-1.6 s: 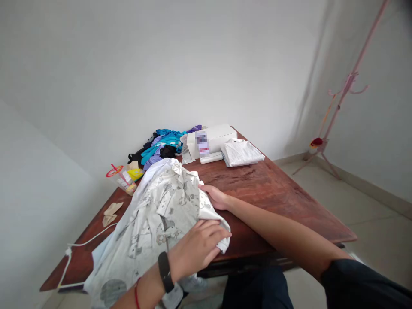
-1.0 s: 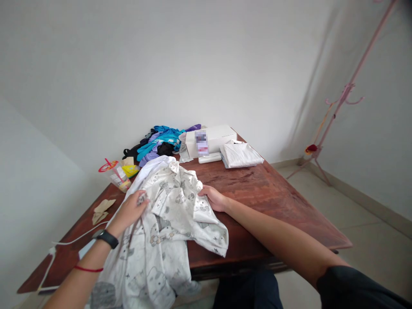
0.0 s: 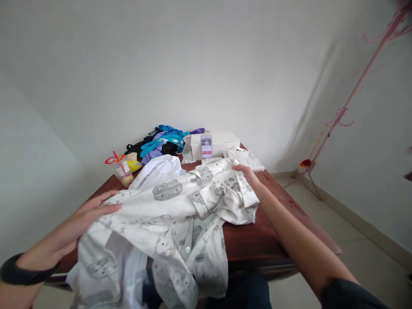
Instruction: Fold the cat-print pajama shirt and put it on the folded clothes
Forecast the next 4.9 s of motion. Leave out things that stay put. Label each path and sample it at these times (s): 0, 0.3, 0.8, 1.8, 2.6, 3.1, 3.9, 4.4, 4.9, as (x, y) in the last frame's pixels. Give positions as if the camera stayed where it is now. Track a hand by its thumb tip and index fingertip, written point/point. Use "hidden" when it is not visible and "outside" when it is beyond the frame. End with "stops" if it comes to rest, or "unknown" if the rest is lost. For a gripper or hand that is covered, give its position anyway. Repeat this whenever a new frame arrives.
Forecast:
white cat-print pajama shirt: (180, 219) (207, 236) (214, 249) (202, 246) (204, 251) (207, 249) (215, 243) stops
left hand: (126, 205)/(125, 194) (143, 246)/(150, 230) (179, 235)/(177, 232) (171, 199)/(170, 193) (168, 216)/(164, 214) (126, 185)/(126, 176) (184, 189)/(178, 184) (190, 192)/(187, 187) (244, 222)/(241, 205)
right hand: (233, 169)/(228, 169) (262, 187)/(252, 183) (254, 195)/(261, 197) (247, 193)/(245, 190) (276, 209)/(273, 211) (317, 166)/(306, 162) (272, 198)/(274, 197) (289, 198)/(292, 202) (282, 191)/(281, 192)

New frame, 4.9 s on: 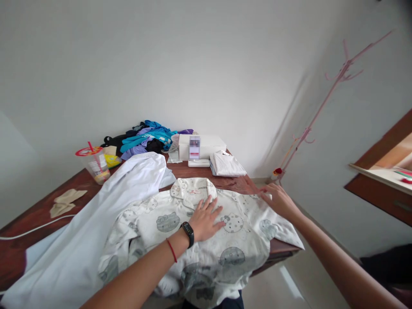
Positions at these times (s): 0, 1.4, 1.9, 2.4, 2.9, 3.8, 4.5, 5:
white cat-print pajama shirt: (198, 245) (198, 249) (200, 249) (194, 244) (196, 246) (191, 243) (191, 244) (190, 240)
left hand: (226, 223)/(223, 208) (222, 223)/(222, 209) (199, 196)/(207, 190) (174, 215)/(165, 198) (168, 204)/(168, 191) (143, 222)/(149, 209) (186, 228)/(190, 212) (183, 245)/(176, 209)
right hand: (260, 195)/(259, 196) (310, 224)/(320, 220) (253, 227)/(249, 208) (228, 262)/(216, 252) (214, 265)/(211, 242) (225, 244)/(221, 234) (232, 209)/(227, 205) (232, 201)/(240, 206)

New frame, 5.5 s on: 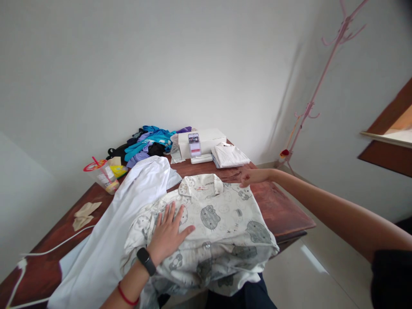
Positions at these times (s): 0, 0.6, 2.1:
white cat-print pajama shirt: (204, 232) (204, 231) (200, 242)
left hand: (193, 228)/(183, 206) (195, 240)/(182, 206) (131, 278)/(121, 260)

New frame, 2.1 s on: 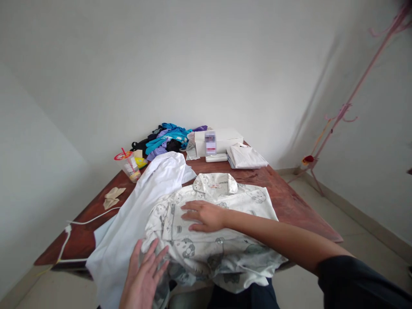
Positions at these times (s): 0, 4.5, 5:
white cat-print pajama shirt: (212, 235) (206, 233) (201, 231)
right hand: (191, 232)/(182, 220) (170, 199)/(169, 192) (167, 210)/(170, 207)

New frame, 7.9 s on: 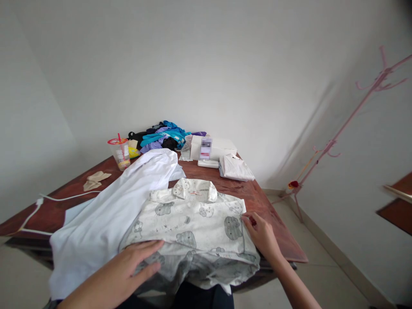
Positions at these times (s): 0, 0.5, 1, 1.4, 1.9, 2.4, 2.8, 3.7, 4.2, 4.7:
white cat-print pajama shirt: (192, 235) (192, 234) (192, 234) (192, 233) (190, 229) (186, 215) (185, 215) (187, 220) (185, 223) (180, 219)
left hand: (154, 263)/(162, 245) (153, 196)/(143, 185) (175, 188)/(172, 175) (182, 186)/(176, 187) (180, 183)/(178, 182) (174, 162)/(172, 160) (175, 173)/(173, 166) (196, 209)/(199, 198) (205, 183)/(197, 173) (195, 178)/(197, 173)
right hand: (244, 218)/(243, 218) (244, 217)/(246, 215) (241, 213)/(245, 207) (214, 187)/(218, 184) (210, 186)/(213, 188) (200, 166)/(204, 167) (204, 174)/(205, 171) (215, 189)/(216, 192) (191, 200)/(197, 196) (192, 195)/(196, 197)

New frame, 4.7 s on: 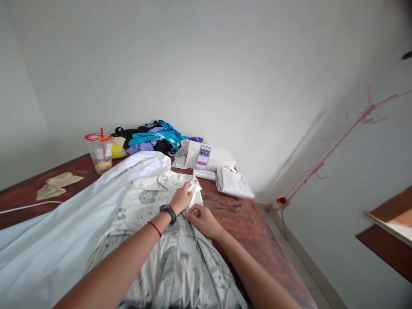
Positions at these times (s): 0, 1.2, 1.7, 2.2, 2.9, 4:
white cat-print pajama shirt: (167, 245) (161, 248) (159, 247) (154, 245) (158, 239) (160, 241)
left hand: (190, 191)/(193, 185) (183, 190)/(191, 188) (183, 189)/(190, 187) (192, 192)/(194, 185) (195, 186)/(198, 185) (199, 182)/(204, 188)
right hand: (185, 215)/(190, 216) outside outside outside (190, 237)/(179, 242) (207, 190)/(195, 185)

